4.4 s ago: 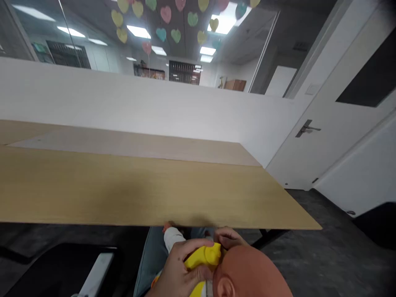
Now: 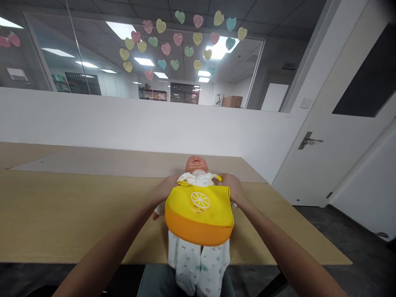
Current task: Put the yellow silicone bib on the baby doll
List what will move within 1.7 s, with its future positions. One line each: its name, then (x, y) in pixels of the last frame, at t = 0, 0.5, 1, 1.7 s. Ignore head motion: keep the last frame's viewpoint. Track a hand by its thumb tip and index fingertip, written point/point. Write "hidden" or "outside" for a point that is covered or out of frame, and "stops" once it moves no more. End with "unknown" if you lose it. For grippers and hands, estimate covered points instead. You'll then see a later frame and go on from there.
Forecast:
baby doll in white pajamas: (198, 223) (194, 218) (192, 207) (192, 207)
yellow and orange silicone bib: (199, 213) (195, 208) (193, 205) (189, 203)
right hand: (213, 179)/(216, 183) (207, 186)/(210, 189) unknown

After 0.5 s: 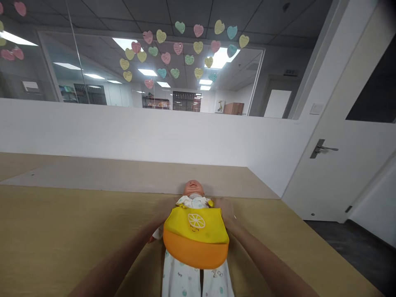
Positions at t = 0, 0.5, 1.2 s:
baby doll in white pajamas: (196, 243) (194, 229) (194, 229)
yellow and orange silicone bib: (196, 234) (194, 233) (190, 226)

